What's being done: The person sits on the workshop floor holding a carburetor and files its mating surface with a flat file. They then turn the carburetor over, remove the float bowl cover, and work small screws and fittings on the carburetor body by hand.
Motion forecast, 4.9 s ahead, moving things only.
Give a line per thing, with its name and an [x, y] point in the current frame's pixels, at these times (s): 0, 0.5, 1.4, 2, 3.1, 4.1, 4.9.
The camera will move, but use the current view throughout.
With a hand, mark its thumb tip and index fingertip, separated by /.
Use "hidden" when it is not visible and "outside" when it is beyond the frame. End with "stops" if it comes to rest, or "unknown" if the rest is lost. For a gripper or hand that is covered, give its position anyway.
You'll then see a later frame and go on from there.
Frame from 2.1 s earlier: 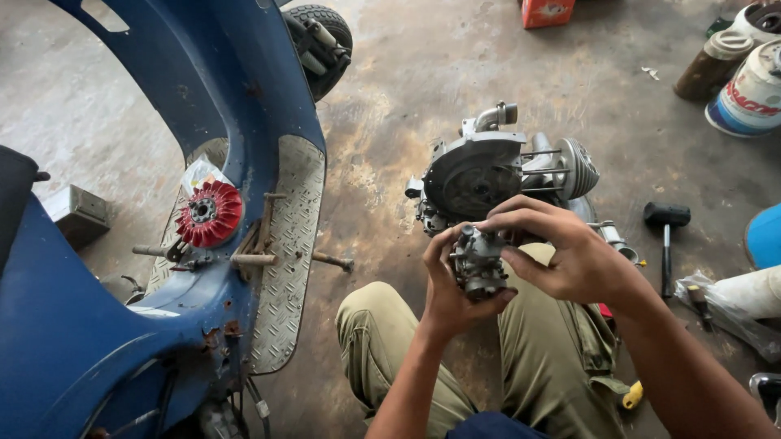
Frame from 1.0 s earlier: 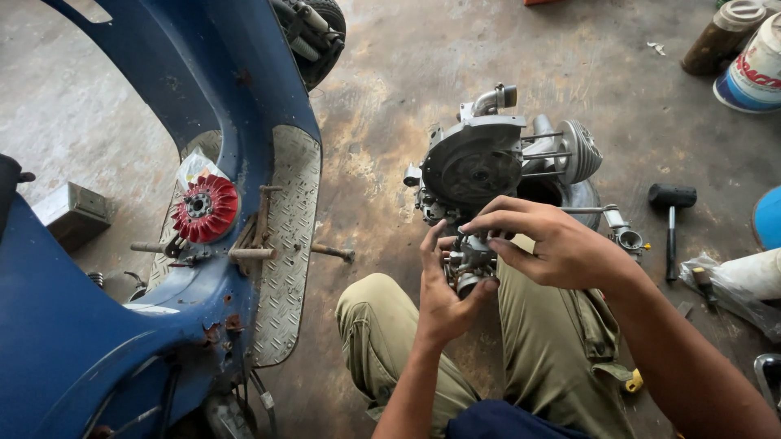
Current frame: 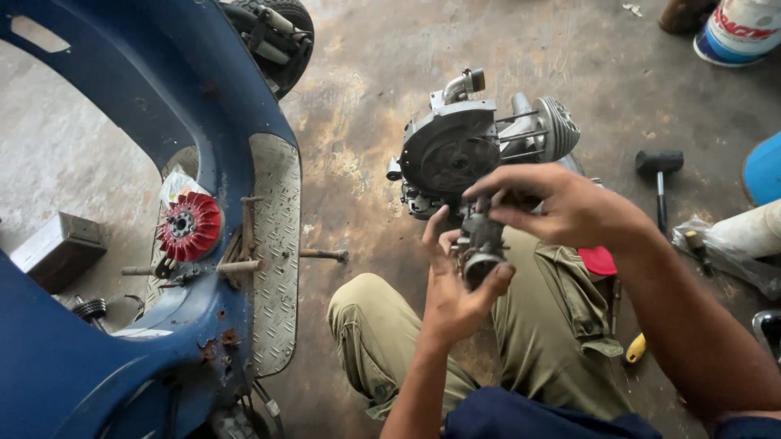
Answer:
grey metal carburetor body: [481, 250] [488, 223] [493, 255] [488, 258] [485, 261] [484, 268] [483, 267]
grey carburetor top cap with cable adjuster: [482, 217] [488, 186] [488, 204] [474, 208] [474, 210] [482, 221] [486, 219]
left hand: [511, 272]/[442, 209] [515, 239]/[461, 184] [468, 255]/[475, 186] [446, 258]/[464, 186] [449, 257]/[465, 189] [456, 275]/[472, 198] [458, 268]/[472, 202]
right hand: [498, 214]/[475, 197] [538, 185]/[519, 170] [512, 249]/[505, 202] [487, 267]/[483, 213] [486, 256]/[488, 216] [503, 247]/[476, 212] [514, 230]/[485, 197]

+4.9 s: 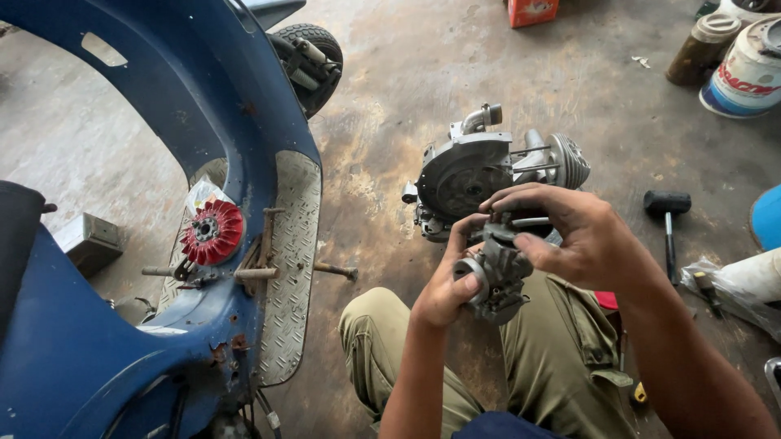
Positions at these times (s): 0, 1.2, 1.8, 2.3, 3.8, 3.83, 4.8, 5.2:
grey metal carburetor body: [497, 279] [452, 262] [460, 257] [468, 262] [490, 286] [490, 286] [456, 272] [457, 275]
grey carburetor top cap with cable adjuster: [503, 232] [526, 248] [526, 247] [529, 242] [492, 240] [492, 240] [472, 254] [473, 258]
left hand: [473, 278]/[488, 218] [444, 281]/[443, 224] [461, 276]/[454, 223] [471, 287]/[463, 232] [472, 270]/[493, 254] [473, 270]/[494, 254] [492, 290]/[455, 236] [490, 285]/[459, 242]
right hand: [528, 244]/[503, 211] [561, 234]/[521, 236] [560, 234]/[522, 236] [561, 237]/[519, 232] [523, 253]/[496, 224] [523, 253]/[496, 224] [489, 273]/[474, 244] [490, 252]/[481, 237]

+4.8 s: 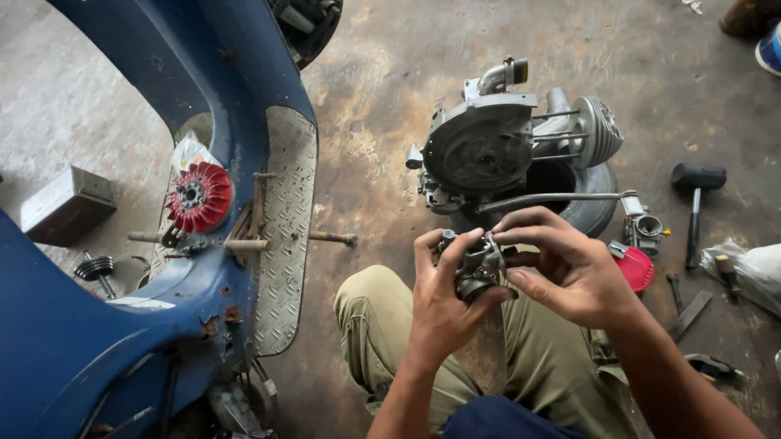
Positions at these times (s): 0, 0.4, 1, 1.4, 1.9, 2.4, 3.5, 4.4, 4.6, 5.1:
grey metal carburetor body: [475, 273] [475, 276] [478, 280] [478, 280] [472, 277] [482, 282] [492, 287] [492, 292] [493, 295] [494, 299]
left hand: [516, 295]/[475, 232] [513, 289]/[480, 239] [514, 291]/[486, 241] [508, 290]/[484, 243] [507, 284]/[475, 239] [515, 313]/[459, 229] [530, 317]/[463, 229] [516, 318]/[470, 238] [518, 325]/[473, 238] [518, 328]/[483, 247]
right hand: [514, 278]/[498, 244] [516, 252]/[506, 233] [501, 245]/[499, 238] [504, 247]/[495, 242] [508, 249]/[497, 240] [511, 240]/[502, 235] [513, 256]/[506, 247] [505, 256]/[501, 248] [506, 251]/[508, 258] [514, 242]/[497, 255]

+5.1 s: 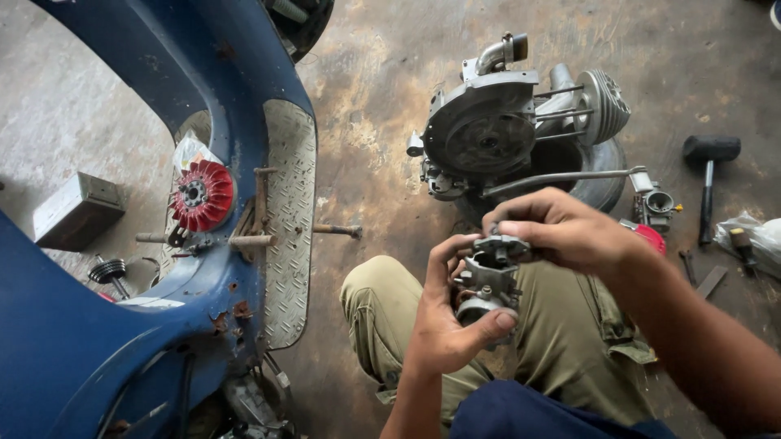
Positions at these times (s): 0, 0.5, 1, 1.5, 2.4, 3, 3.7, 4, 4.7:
grey carburetor top cap with cable adjuster: [502, 246] [507, 248] [504, 246] [508, 249] [498, 267] [490, 275] [490, 278] [490, 277] [474, 267]
left hand: [511, 317]/[475, 237] [521, 324]/[485, 235] [516, 299]/[487, 227] [521, 301]/[487, 232] [500, 324]/[475, 260] [499, 319]/[472, 257] [499, 318]/[473, 265] [501, 316]/[473, 266] [502, 299]/[458, 258]
right hand: [506, 231]/[490, 245] [520, 237]/[493, 245] [508, 239]/[492, 249] [513, 242]/[489, 252] [502, 256]/[490, 271] [496, 264]/[494, 275] [496, 271]/[492, 268] [493, 269]/[490, 265] [505, 281]/[491, 261]

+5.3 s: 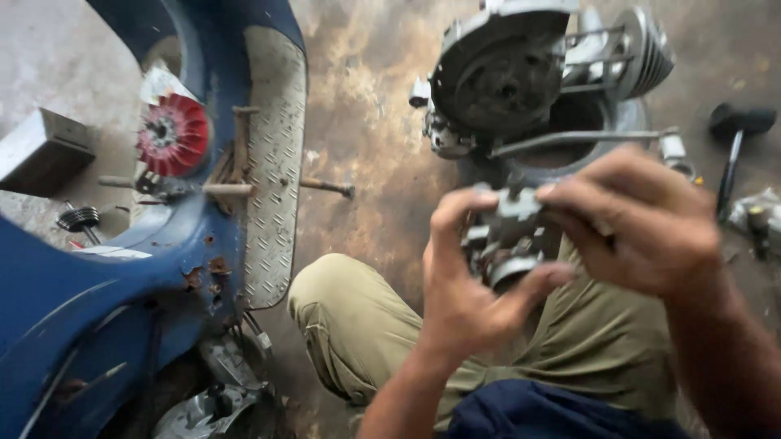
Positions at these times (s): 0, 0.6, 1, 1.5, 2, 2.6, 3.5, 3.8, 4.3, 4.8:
grey metal carburetor body: [510, 245] [654, 158] [633, 161] [662, 197] [657, 202] [608, 238] [595, 238] [669, 212] [687, 209] [672, 208]
grey carburetor top cap with cable adjuster: [517, 205] [653, 70] [647, 75] [711, 105] [688, 112] [628, 159] [615, 161] [676, 122] [681, 113] [673, 116]
left hand: [568, 282]/[489, 199] [738, 221]/[616, 71] [681, 216]/[607, 78] [646, 239]/[648, 66] [613, 215]/[659, 83] [555, 231]/[617, 119] [516, 244]/[608, 130] [732, 285]/[656, 114] [759, 278]/[656, 117] [749, 278]/[649, 116]
right hand: [550, 207]/[547, 193] [721, 59]/[722, 54] [719, 70]/[719, 73] [778, 119]/outside [771, 149]/outside [658, 203]/[690, 159] [647, 192]/[645, 176] [730, 134]/[755, 109] [740, 104]/[763, 89] [741, 117]/[736, 101]

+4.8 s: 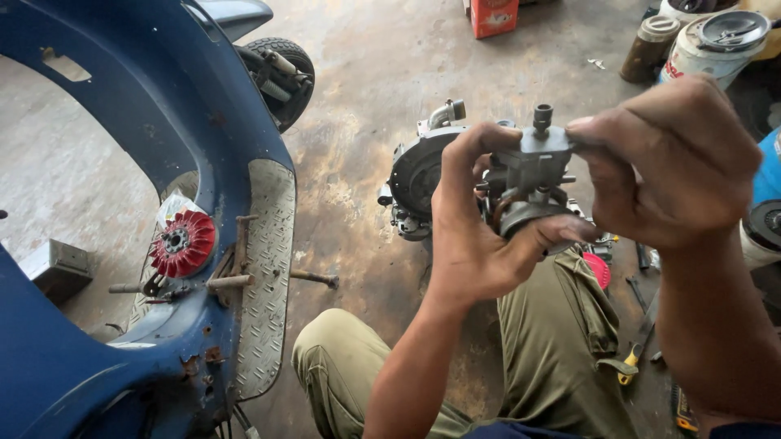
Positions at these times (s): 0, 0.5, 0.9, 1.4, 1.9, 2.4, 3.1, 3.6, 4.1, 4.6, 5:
grey metal carburetor body: [533, 189] [524, 187] [525, 183] [521, 188] [531, 195] [520, 193] [508, 206] [499, 206] [502, 212] [509, 211] [508, 208]
grey carburetor top cap with cable adjuster: [542, 139] [534, 139] [534, 136] [529, 141] [545, 145] [527, 147] [514, 160] [503, 155] [507, 164] [511, 168] [511, 161]
left hand: [588, 229]/[508, 132] [573, 224]/[500, 132] [573, 220]/[498, 128] [570, 226]/[495, 131] [583, 232]/[506, 132] [570, 226]/[494, 136] [558, 241]/[482, 155] [551, 243]/[474, 141] [552, 253]/[482, 147] [555, 251]/[489, 149] [557, 249]/[485, 144]
right hand: [580, 135]/[576, 126] [553, 138]/[553, 120] [557, 133]/[553, 119] [557, 137]/[551, 122] [570, 115]/[553, 103] [532, 123]/[538, 113] [529, 149]/[515, 135] [516, 137]/[506, 131] [520, 146]/[509, 143] [525, 152]/[516, 146] [528, 143]/[518, 142]

